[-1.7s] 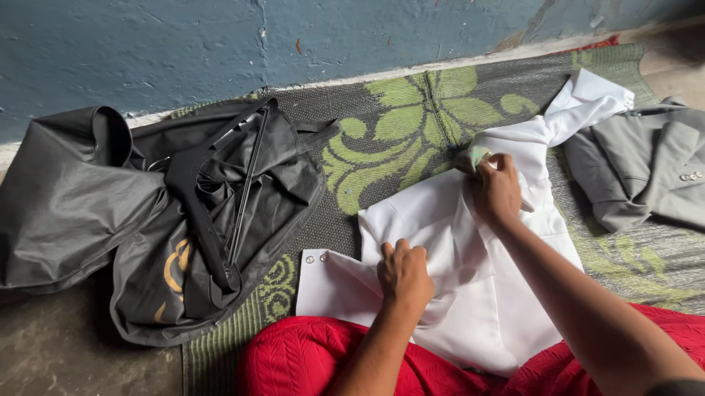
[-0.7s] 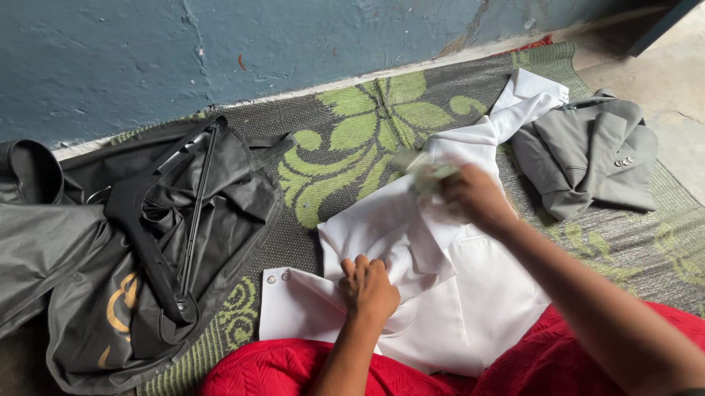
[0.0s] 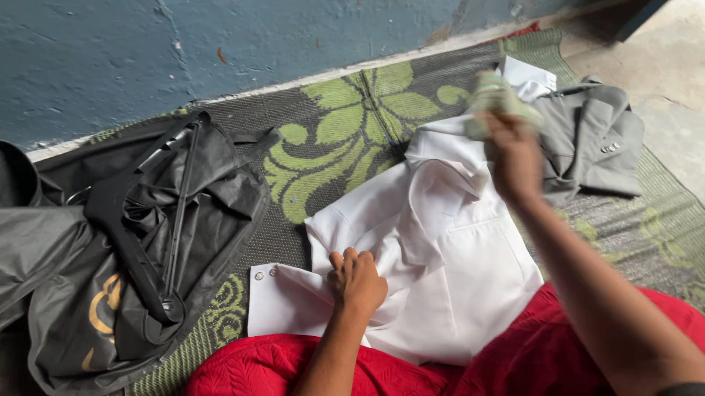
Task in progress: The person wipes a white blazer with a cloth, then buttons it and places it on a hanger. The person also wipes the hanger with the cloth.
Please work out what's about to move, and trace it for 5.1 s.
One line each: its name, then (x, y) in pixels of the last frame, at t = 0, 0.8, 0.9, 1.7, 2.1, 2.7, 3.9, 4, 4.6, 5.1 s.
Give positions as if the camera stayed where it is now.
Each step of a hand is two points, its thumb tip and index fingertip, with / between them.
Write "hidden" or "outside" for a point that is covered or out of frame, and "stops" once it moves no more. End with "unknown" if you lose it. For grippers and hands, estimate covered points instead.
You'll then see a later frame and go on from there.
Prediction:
white blazer: (419, 244) (418, 235) (417, 229) (423, 245) (420, 238) (422, 240) (383, 222) (385, 219) (383, 209) (370, 213)
green patterned cloth: (498, 106) (419, 207) (429, 238) (474, 183) (416, 255) (589, 148) (463, 205) (465, 202) (471, 186) (476, 179)
left hand: (376, 279)/(368, 267) (415, 284)/(421, 265) (417, 291)/(419, 271) (406, 289)/(408, 264) (401, 294)/(404, 271) (363, 186)/(355, 159) (291, 168)/(265, 150) (284, 147)/(263, 126) (394, 92)/(386, 80) (384, 99)/(362, 68)
right hand: (497, 158)/(481, 133) (463, 224)/(444, 206) (447, 246)/(428, 237) (490, 202)/(483, 192) (442, 253)/(434, 243) (620, 168)/(614, 141) (473, 187)/(459, 184) (473, 185)/(459, 181) (478, 173)/(464, 168) (484, 165)/(469, 160)

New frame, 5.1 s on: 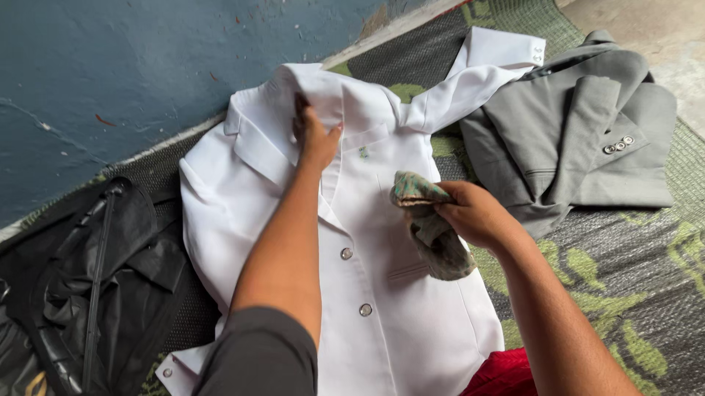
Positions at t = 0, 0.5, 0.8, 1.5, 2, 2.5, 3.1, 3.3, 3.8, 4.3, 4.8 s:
white blazer: (345, 244) (344, 250) (344, 250) (344, 250) (344, 250) (344, 250) (344, 250) (344, 250) (331, 287) (355, 246) (346, 225)
green patterned cloth: (432, 224) (361, 258) (456, 183) (341, 212) (403, 176) (441, 166) (446, 188) (439, 215) (323, 347) (455, 267) (471, 197)
left hand: (335, 118)/(299, 90) (324, 317)/(298, 288) (319, 317)/(291, 291) (318, 319)/(288, 293) (319, 323)/(290, 297) (317, 323)/(287, 297) (318, 330)/(289, 303) (319, 324)/(293, 302) (142, 365)/(135, 346) (290, 320)/(263, 308) (255, 277)/(249, 257)
right hand: (439, 206)/(423, 198) (370, 308)/(356, 268) (433, 218)/(438, 194) (363, 225)/(353, 199) (410, 188)/(409, 178) (414, 174)/(424, 162) (447, 214)/(447, 196) (455, 223)/(454, 219) (334, 375)/(319, 346) (478, 275)/(488, 261) (482, 211)/(482, 198)

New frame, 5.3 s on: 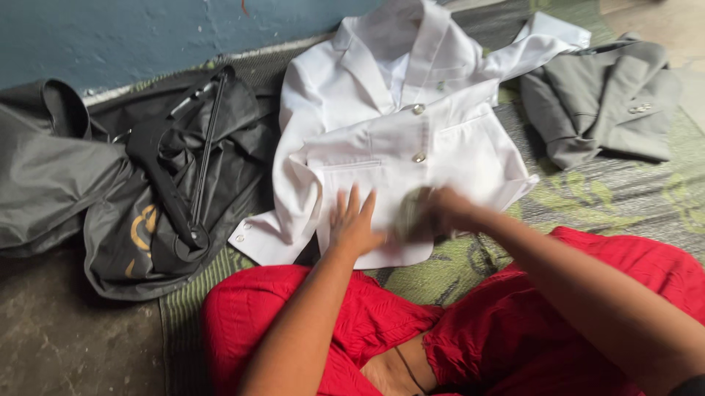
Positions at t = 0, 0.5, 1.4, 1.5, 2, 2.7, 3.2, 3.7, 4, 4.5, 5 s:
green patterned cloth: (419, 215) (593, 205) (508, 209) (500, 206) (498, 203) (431, 220) (459, 204) (543, 180) (432, 225) (461, 203) (532, 184)
left hand: (381, 237)/(368, 188) (383, 253)/(368, 199) (441, 252)/(436, 209) (440, 261)/(428, 217) (443, 207)/(431, 191) (405, 258)/(346, 208) (410, 271)/(345, 212) (407, 273)/(344, 214) stops
right hand: (437, 204)/(427, 202) (596, 209)/(615, 206) (499, 198)/(483, 197) (495, 192)/(477, 189) (489, 190)/(472, 183) (451, 221)/(438, 220) (446, 218)/(437, 219) (500, 196)/(492, 197) (453, 238)/(446, 237) (465, 214)/(472, 212) (521, 176)/(525, 172)

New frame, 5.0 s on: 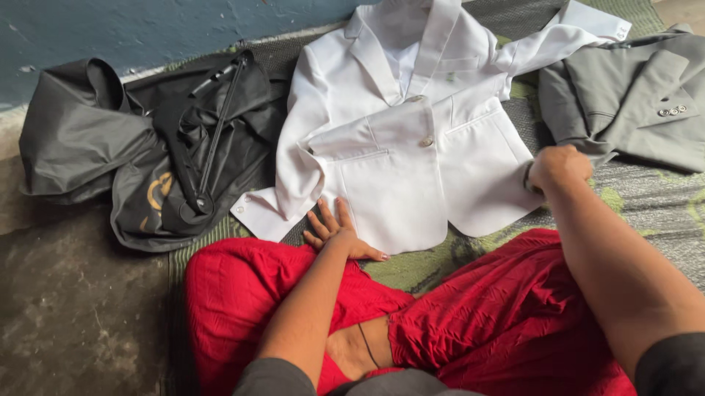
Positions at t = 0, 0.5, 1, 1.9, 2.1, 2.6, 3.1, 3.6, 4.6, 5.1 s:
green patterned cloth: (532, 179) (417, 198) (353, 214) (466, 176) (572, 151) (541, 182) (475, 175) (544, 149) (517, 200) (449, 200)
left hand: (384, 259)/(334, 197) (339, 215)/(328, 206) (341, 216)/(340, 210) (364, 247)/(359, 194) (365, 249)/(361, 194) (365, 248)/(359, 192) (369, 249)/(354, 190) (372, 259)/(350, 190) (373, 258)/(348, 189) (442, 228)/(442, 190)
right hand: (521, 171)/(527, 166) (393, 235)/(377, 201) (359, 241)/(350, 215) (473, 200)/(460, 188) (556, 172)/(557, 153) (543, 175)/(559, 161) (493, 196)/(479, 157) (537, 166)/(543, 164) (499, 195)/(485, 190) (466, 200)/(451, 189)

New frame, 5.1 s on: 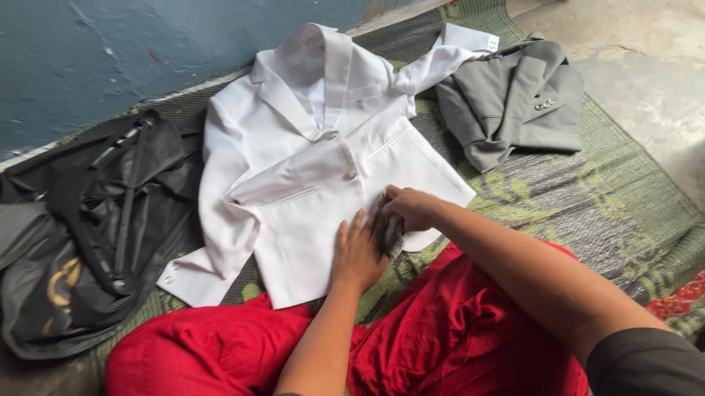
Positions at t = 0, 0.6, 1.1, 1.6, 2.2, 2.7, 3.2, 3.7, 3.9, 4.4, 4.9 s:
green patterned cloth: (390, 224) (382, 175) (384, 150) (379, 168) (433, 215) (483, 198) (385, 175) (370, 153) (426, 122) (405, 128) (368, 148)
right hand: (405, 221)/(389, 214) (389, 201)/(374, 177) (374, 178)/(373, 159) (401, 185)/(390, 178) (423, 208)/(414, 206) (463, 186)/(464, 185) (396, 185)/(383, 173) (374, 182)/(364, 169) (412, 143)/(409, 128) (394, 154)/(393, 141) (368, 170)/(363, 162)

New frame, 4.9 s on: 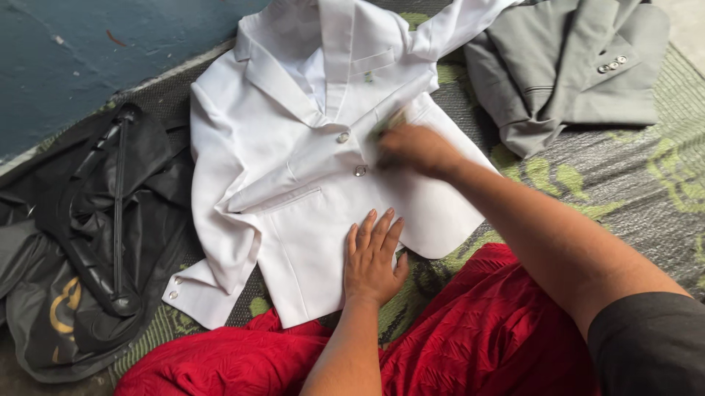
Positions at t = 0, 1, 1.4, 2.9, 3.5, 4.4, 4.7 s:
green patterned cloth: (389, 134) (380, 147) (448, 97) (374, 153) (384, 162) (481, 203) (418, 204)
left hand: (402, 257)/(397, 218) (400, 258)/(396, 220) (401, 257)/(397, 219) (399, 256)/(394, 219) (400, 257)/(397, 219) (418, 272)/(407, 225) (388, 297)/(386, 257)
right hand: (390, 161)/(383, 151) (393, 162)/(385, 157) (439, 124)/(428, 114) (386, 170)/(375, 153) (397, 177)/(379, 160) (442, 213)/(444, 204) (425, 199)/(427, 190)

